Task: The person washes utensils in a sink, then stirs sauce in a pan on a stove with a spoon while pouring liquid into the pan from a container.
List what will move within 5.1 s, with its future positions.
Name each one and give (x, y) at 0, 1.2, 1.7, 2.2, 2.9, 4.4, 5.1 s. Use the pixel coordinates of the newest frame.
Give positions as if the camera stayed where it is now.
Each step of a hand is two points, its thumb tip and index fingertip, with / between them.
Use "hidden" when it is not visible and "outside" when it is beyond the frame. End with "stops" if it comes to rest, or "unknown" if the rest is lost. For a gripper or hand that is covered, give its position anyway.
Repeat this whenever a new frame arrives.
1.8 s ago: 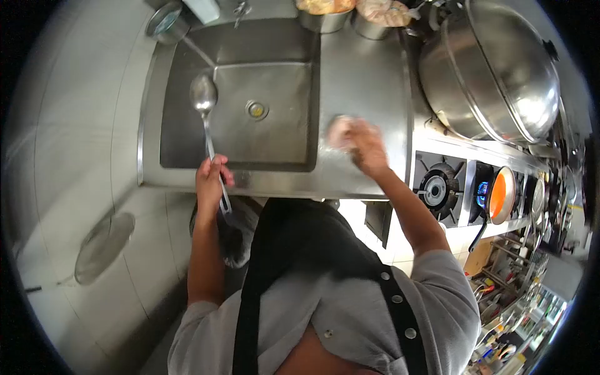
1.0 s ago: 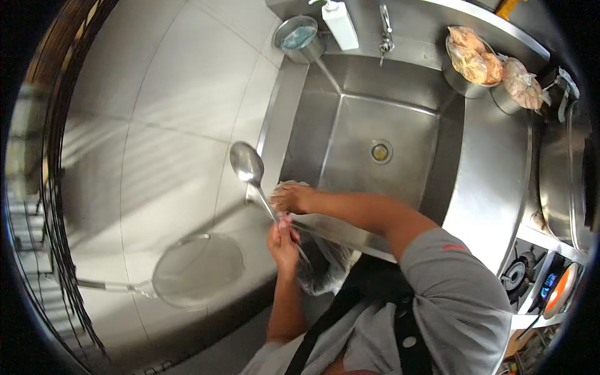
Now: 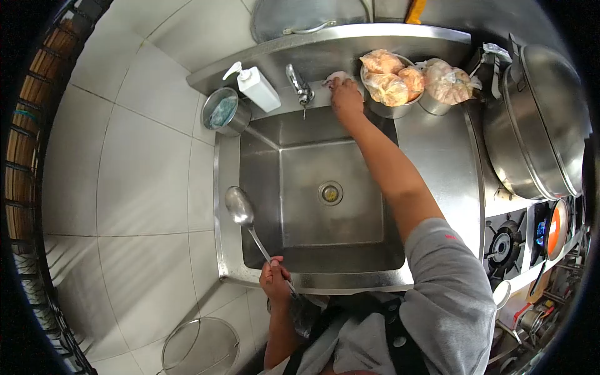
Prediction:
long steel serving spoon: (260, 245) (431, 206) (437, 205) (437, 205) (437, 205) (437, 205) (425, 208)
pale pink rag: (339, 82) (452, 268) (390, 220) (368, 228) hidden (454, 231) (454, 231)
left hand: (273, 262)/(282, 261) (433, 216)/(426, 212) (387, 234)/(398, 216) (373, 237)/(377, 215) (352, 234)/(351, 225) (437, 231)/(433, 221) (428, 234)/(418, 233)
right hand: (338, 95)/(338, 83) (468, 279)/(466, 265) (401, 241)/(414, 213) (363, 244)/(355, 235) (359, 232)/(359, 226) (451, 259)/(465, 242) (504, 309)/(503, 306)

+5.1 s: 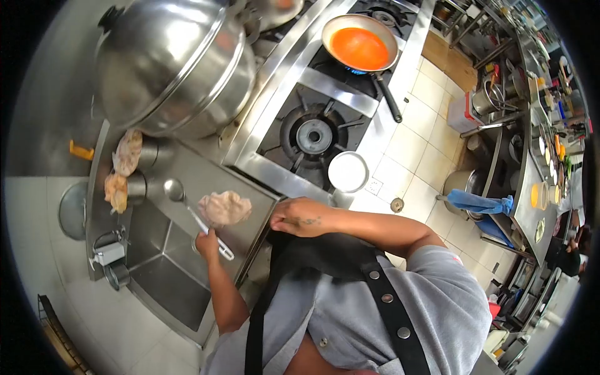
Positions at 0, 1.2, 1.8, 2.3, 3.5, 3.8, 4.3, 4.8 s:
long steel serving spoon: (197, 217) (150, 201) (446, 112) (494, 162) (521, 172) (511, 165) stops
blue towel: (480, 202) (480, 202) (485, 202) (489, 196) (505, 187) (494, 189) stops
left hand: (211, 229)/(208, 235) (215, 208)/(212, 206) (464, 150)/(459, 153) (494, 176)/(491, 179) (514, 187)/(511, 190) (514, 178)/(510, 183) (519, 185)/(516, 186) (515, 185)/(512, 187)
right hand: (279, 229)/(280, 225) (439, 192)/(441, 198) (491, 202)/(487, 202) (508, 198)/(504, 192) (521, 179)/(519, 180) (511, 183)/(505, 183) (513, 192)/(509, 189) (509, 195)/(505, 194)

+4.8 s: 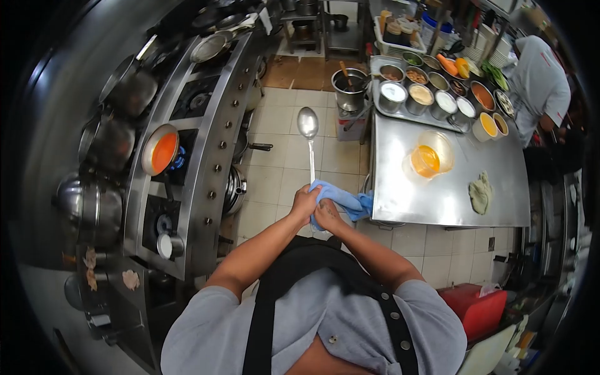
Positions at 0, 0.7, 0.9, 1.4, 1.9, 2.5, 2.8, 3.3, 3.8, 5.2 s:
long steel serving spoon: (312, 165) (316, 168) (312, 141) (291, 196) (317, 220) (328, 220) (334, 229) (335, 228) (337, 232) (337, 226)
blue towel: (341, 201) (333, 205) (356, 211) stops
left hand: (320, 186)/(324, 189) (303, 212)/(298, 197) (239, 218)/(231, 205) (161, 247)/(157, 243) (171, 250)/(164, 242) stops
right hand: (312, 205)/(312, 205) (309, 181)/(305, 187) (308, 156)/(306, 165) (294, 208)/(295, 212) (314, 234)/(317, 236) (332, 237)/(335, 239) (339, 247)/(342, 249) (339, 245)/(342, 246) (340, 248)/(342, 251) (345, 247)/(346, 243)

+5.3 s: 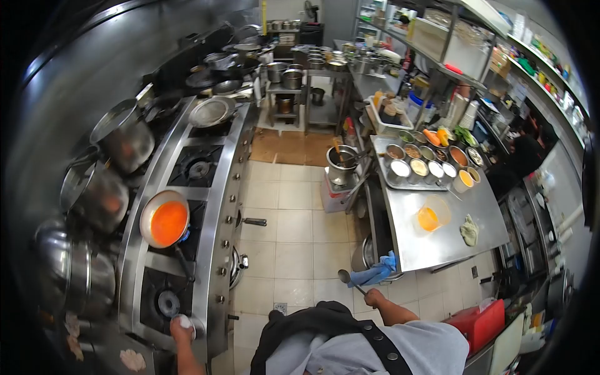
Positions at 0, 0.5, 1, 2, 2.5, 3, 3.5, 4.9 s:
long steel serving spoon: (359, 289) (364, 287) (353, 284) (352, 282) (350, 279) stops
right hand: (369, 303)/(370, 301) (369, 301)/(370, 300) (361, 293)/(363, 296) (361, 292)/(362, 293) (362, 288)/(364, 290) (361, 291)/(362, 293) (360, 288)/(362, 289) (358, 286)/(361, 288)

